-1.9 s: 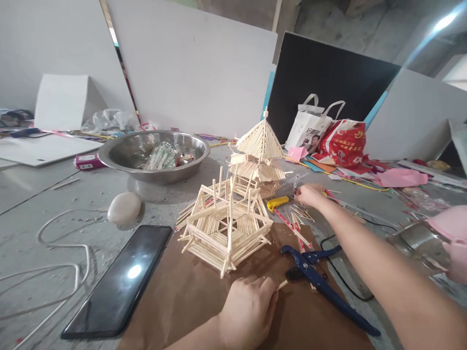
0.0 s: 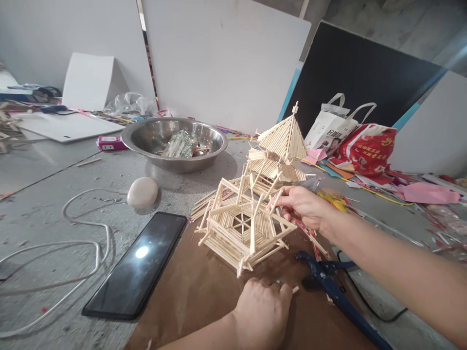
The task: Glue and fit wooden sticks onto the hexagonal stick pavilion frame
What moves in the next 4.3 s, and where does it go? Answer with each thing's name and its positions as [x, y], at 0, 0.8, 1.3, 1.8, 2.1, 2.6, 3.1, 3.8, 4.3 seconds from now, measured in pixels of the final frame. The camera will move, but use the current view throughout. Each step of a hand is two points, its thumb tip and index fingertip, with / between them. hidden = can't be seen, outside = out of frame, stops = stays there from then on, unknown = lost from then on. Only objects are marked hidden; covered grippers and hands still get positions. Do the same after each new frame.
short wooden stick: [295, 290] [295, 289] [296, 290] [295, 290] [295, 289] [297, 280] hidden hidden hidden
thin wooden stick: [277, 200] [288, 200] hidden hidden hidden [318, 213] [312, 222] stops
left hand: [282, 303]/[283, 301] [282, 300]/[285, 301] [283, 300]/[284, 302] [284, 301]/[283, 304] [284, 299]/[286, 300] [291, 288]/[293, 301] [239, 222]/[240, 226] [242, 220]/[240, 223] [236, 219]/[241, 217]
right hand: [271, 203]/[276, 201] [287, 205]/[286, 197] [276, 227]/[268, 226] [269, 224]/[264, 223] [282, 229]/[274, 229] [321, 216]/[318, 213] [315, 223]/[311, 219] [318, 221]/[315, 218] [318, 221]/[315, 219]

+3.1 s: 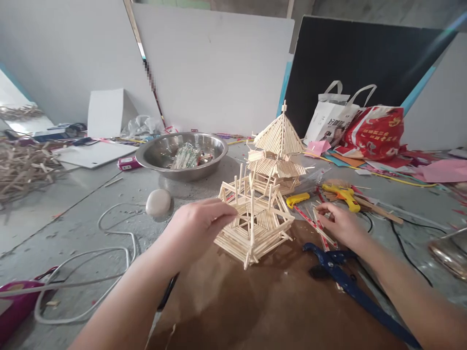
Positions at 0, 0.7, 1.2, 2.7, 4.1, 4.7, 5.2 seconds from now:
blue-handled cutter: [332, 266] [332, 266] [332, 266] [332, 266] [332, 266] [344, 270] [371, 250]
short wooden stick: hidden hidden hidden hidden [288, 262] [298, 268] [294, 265]
left hand: [236, 219]/[238, 223] [241, 217]/[241, 220] [236, 217]/[241, 215] [239, 217]/[244, 214] [277, 261]/[289, 259] [299, 272]/[300, 283] [292, 267]/[291, 279]
right hand: [319, 215]/[315, 211] [321, 212]/[319, 210] [321, 212]/[319, 211] [316, 216]/[314, 214] [317, 205]/[313, 204] [358, 297]/[335, 239] [366, 266]/[346, 240]

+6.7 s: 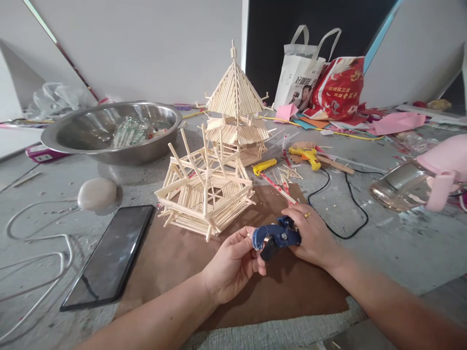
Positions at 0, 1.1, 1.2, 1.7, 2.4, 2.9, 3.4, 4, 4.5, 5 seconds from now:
left hand: [260, 235]/[258, 241] [258, 228]/[257, 239] [259, 229]/[257, 240] [259, 229]/[259, 240] [259, 229]/[259, 243] [265, 237]/[261, 252] [261, 245]/[266, 253] [260, 243]/[267, 247] [257, 242]/[265, 248] [258, 242]/[269, 248]

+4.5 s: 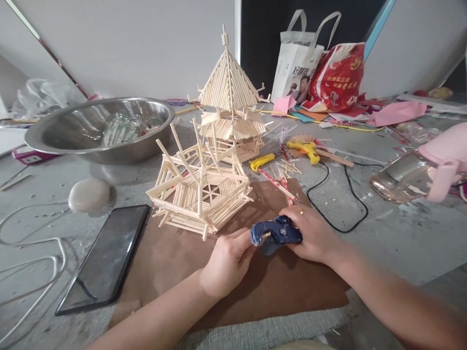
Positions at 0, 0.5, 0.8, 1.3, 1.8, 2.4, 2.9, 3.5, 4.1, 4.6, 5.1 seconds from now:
blue-handled cutter: [279, 232] [279, 232] [280, 232] [281, 233] [280, 231] [277, 228] [281, 219] [280, 211] [276, 215] stops
short wooden stick: [264, 236] [265, 236] [265, 236] [265, 238] [261, 237] [256, 236] [259, 228] [260, 232] [261, 239] [262, 249] [267, 257]
left hand: [255, 240]/[263, 245] [255, 240]/[267, 246] [255, 241]/[266, 248] [260, 243]/[266, 255] [257, 242]/[259, 260] [257, 237]/[254, 255] [258, 234]/[258, 250] [258, 238]/[258, 248] [259, 244]/[260, 250] [259, 256]/[260, 261] [262, 259]/[261, 258]
right hand: [287, 233]/[279, 220] [286, 235]/[278, 217] [287, 233]/[279, 219] [291, 233]/[283, 222] [292, 233]/[284, 222] [288, 231]/[285, 221] [287, 222]/[289, 215] [277, 220]/[282, 195] [298, 174]/[296, 174] [302, 153]/[305, 150] unknown

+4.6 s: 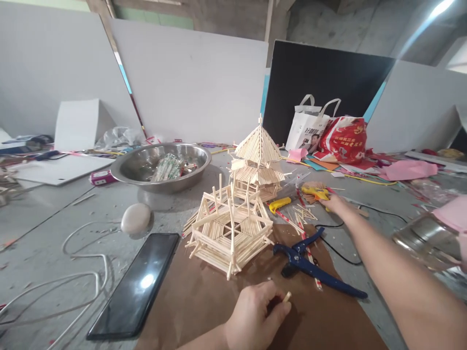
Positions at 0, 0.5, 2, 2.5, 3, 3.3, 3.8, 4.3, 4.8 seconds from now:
short wooden stick: [287, 297] [295, 307] [286, 293] [289, 299] [297, 313] [298, 315] stops
yellow hot glue gun: [317, 193] hidden [291, 186] [274, 190] [275, 209] [287, 211] [290, 228] stops
hexagonal stick pavilion frame: [230, 233] [230, 233] [230, 233] [231, 233] [227, 242] stops
left hand: [284, 306]/[285, 313] [289, 308]/[288, 307] [281, 293]/[283, 299] [281, 295]/[276, 304] [281, 301]/[280, 317] [283, 303]/[280, 320] stops

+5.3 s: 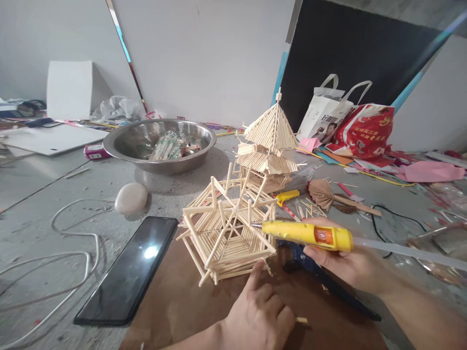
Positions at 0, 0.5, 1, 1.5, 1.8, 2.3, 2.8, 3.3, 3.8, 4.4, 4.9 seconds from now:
yellow hot glue gun: [309, 232] [309, 233] [309, 234] [317, 211] [309, 208] [306, 207] [304, 207] [305, 208] [306, 209] [305, 207] [349, 192]
left hand: [287, 307]/[282, 323] [286, 307]/[281, 325] [287, 306]/[282, 322] [286, 307]/[281, 323] [285, 307]/[282, 323] [284, 307]/[281, 323] [285, 306]/[283, 324] [285, 307]/[282, 323] [285, 307]/[282, 323] [285, 304]/[282, 322] [296, 317]/[288, 329]
right hand: [307, 250]/[294, 236] [308, 248]/[295, 235] [308, 249]/[298, 238] [311, 228]/[301, 218] [305, 222]/[308, 234] [302, 221]/[312, 234] [301, 219]/[298, 227] [302, 222]/[296, 226] [303, 222]/[297, 226] [303, 219]/[298, 222] [348, 184]/[344, 198]

